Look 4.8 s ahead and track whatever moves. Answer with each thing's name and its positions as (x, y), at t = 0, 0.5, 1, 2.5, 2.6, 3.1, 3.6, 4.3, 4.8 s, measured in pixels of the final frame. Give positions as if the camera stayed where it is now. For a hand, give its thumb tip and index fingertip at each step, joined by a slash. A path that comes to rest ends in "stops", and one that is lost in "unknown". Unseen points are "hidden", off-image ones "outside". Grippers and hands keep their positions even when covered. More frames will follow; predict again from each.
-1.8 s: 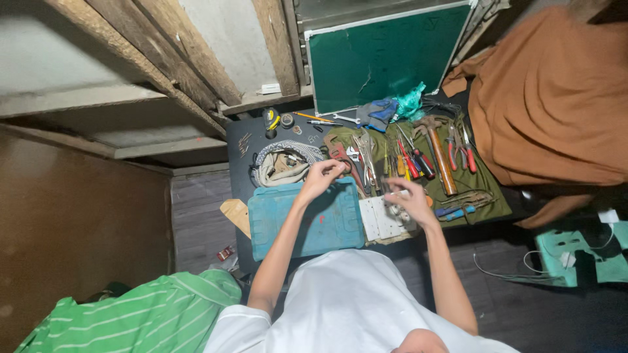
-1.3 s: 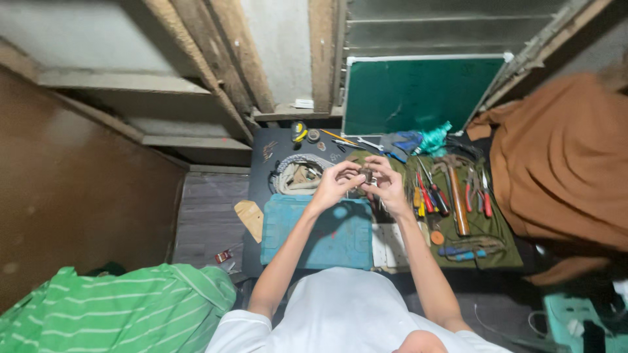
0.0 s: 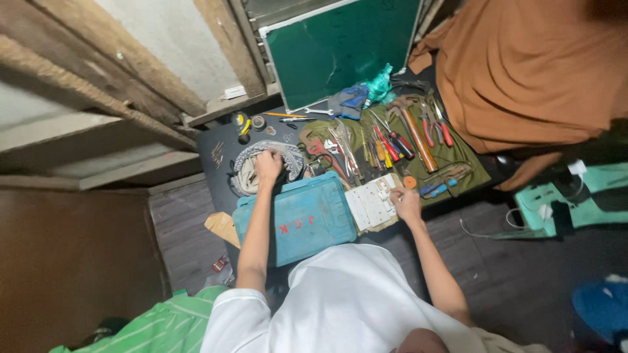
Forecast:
small white switch module: (395, 195) (378, 185) (305, 164) hidden hidden hidden hidden hidden hidden
small white switch module: hidden hidden hidden (393, 203) (392, 200) (380, 198) (324, 172) hidden hidden
left hand: (280, 152)/(277, 151) (297, 161)/(301, 162) (301, 167)/(300, 155) (269, 152)/(266, 150) (270, 151)/(269, 148) (288, 159)/(289, 155) (321, 172)/(325, 173) (272, 163)/(272, 163) (289, 146)/(288, 145)
right hand: (389, 193)/(391, 188) (368, 187)/(376, 185) (313, 164)/(302, 165) (390, 206)/(392, 195) (386, 213)/(388, 196) (374, 206)/(375, 190) (324, 185)/(324, 161) (393, 191)/(403, 174) (397, 198)/(402, 192)

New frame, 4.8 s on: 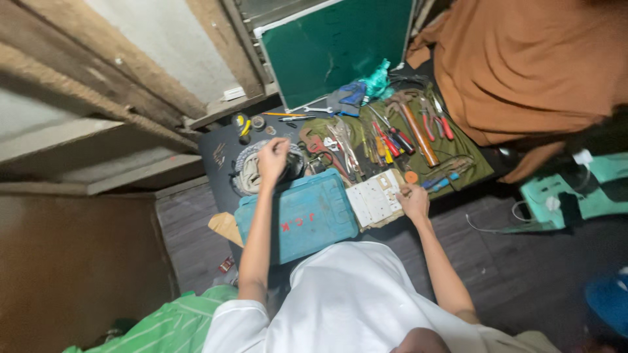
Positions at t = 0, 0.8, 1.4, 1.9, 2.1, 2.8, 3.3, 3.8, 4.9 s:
off-white electrical socket piece: (400, 194) (345, 159) (255, 159) hidden hidden hidden hidden hidden hidden
beige switch cover plate: (385, 181) (385, 181) (385, 181) (385, 181) (385, 181) (374, 181) (339, 153) (268, 149) hidden
left hand: (286, 144)/(285, 144) (318, 162)/(319, 158) (248, 154)/(247, 147) (262, 157)/(260, 152) (267, 161)/(267, 160) (270, 145)/(273, 143) (273, 159)/(275, 156) (266, 154)/(262, 145) (267, 155)/(261, 159)
right hand: (396, 193)/(400, 186) (357, 165)/(358, 155) (353, 173)/(355, 162) (402, 183)/(407, 175) (401, 181)/(404, 174) (380, 186)/(368, 169) (339, 168)/(340, 142) (296, 173)/(291, 141) (363, 168)/(368, 156)

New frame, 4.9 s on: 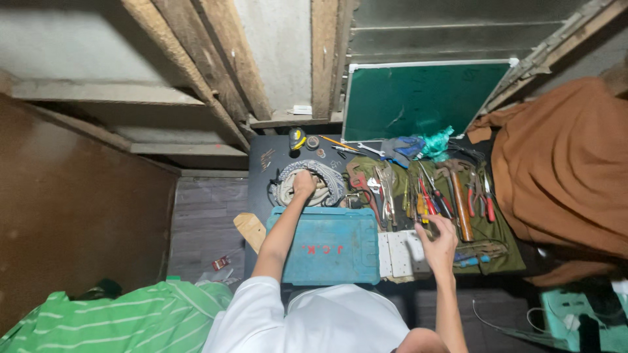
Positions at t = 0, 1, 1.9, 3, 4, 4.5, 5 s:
left hand: (320, 176)/(312, 178) (289, 167)/(287, 166) (289, 191)/(291, 185) (271, 190)/(271, 183) (278, 161)/(282, 163) (281, 161)/(286, 167) (268, 167)/(274, 173)
right hand: (417, 226)/(425, 216) (344, 158)/(345, 154) (330, 155)/(334, 148) (292, 196)/(284, 191) (339, 145)/(335, 144) (326, 158)/(327, 156) (329, 165)/(329, 161)

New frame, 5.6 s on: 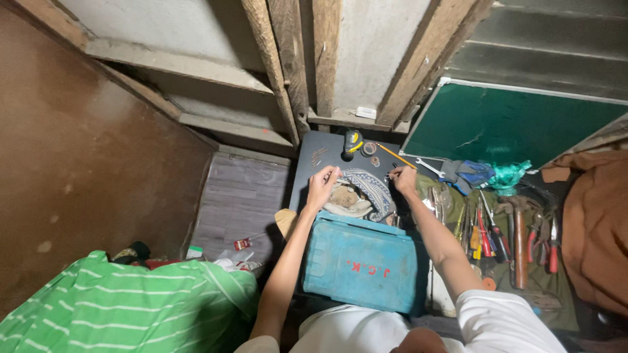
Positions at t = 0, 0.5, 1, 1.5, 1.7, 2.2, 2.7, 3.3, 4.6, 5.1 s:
small metal clip: (390, 175) (391, 172) (375, 163) hidden hidden hidden hidden hidden hidden hidden
left hand: (338, 170)/(340, 177) (342, 174)/(342, 181) (372, 166)/(371, 164) (343, 187)/(342, 188) (345, 183)/(344, 183) (342, 171)/(342, 172) (337, 173)/(337, 174) (386, 169)/(386, 164) (352, 175)/(350, 174) (333, 172)/(335, 172)
right hand: (388, 172)/(388, 169) (392, 169)/(391, 167) (378, 165)/(376, 161) (399, 175)/(398, 171) (406, 179)/(405, 177) (394, 172)/(391, 167) (397, 172)/(394, 170) (395, 168)/(390, 165) (403, 177)/(403, 173) (382, 173)/(387, 171)

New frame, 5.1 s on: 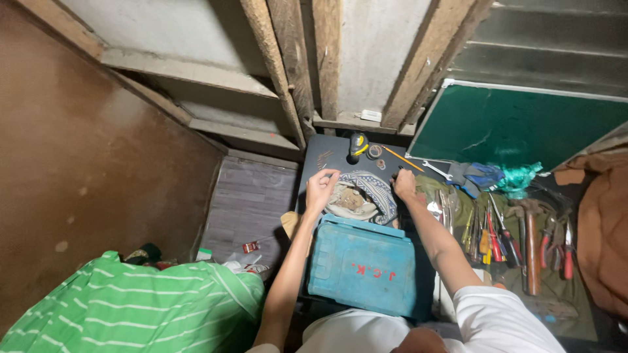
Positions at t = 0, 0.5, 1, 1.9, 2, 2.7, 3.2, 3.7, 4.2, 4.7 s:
left hand: (338, 174)/(340, 174) (341, 172)/(343, 171) (392, 165)/(392, 163) (352, 188)/(348, 189) (353, 190)/(349, 190) (351, 177)/(347, 176) (323, 173)/(323, 173) (368, 167)/(366, 163) (362, 175)/(360, 173) (348, 188)/(348, 188)
right hand: (389, 177)/(393, 174) (399, 158)/(399, 159) (411, 163)/(413, 155) (426, 195)/(429, 187) (427, 198)/(430, 191) (401, 181)/(403, 180) (397, 176)/(403, 177) (387, 162)/(387, 160) (395, 174)/(395, 171) (425, 201)/(425, 198)

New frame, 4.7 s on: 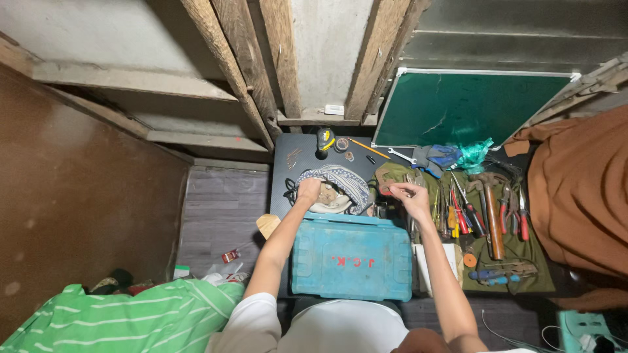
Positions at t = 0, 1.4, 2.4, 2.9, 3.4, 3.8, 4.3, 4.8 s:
left hand: (318, 185)/(318, 185) (290, 147)/(287, 146) (291, 146)/(294, 144) (278, 145)/(277, 145) (290, 150)/(286, 149) (288, 147)/(288, 146) (290, 151)/(287, 148) (295, 136)/(296, 135)
right hand: (392, 189)/(392, 186) (392, 191)/(393, 187) (321, 164)/(319, 162) (326, 191)/(327, 190) (334, 189)/(337, 186) (368, 198)/(372, 197) (369, 197)/(373, 196) (364, 188)/(367, 189)

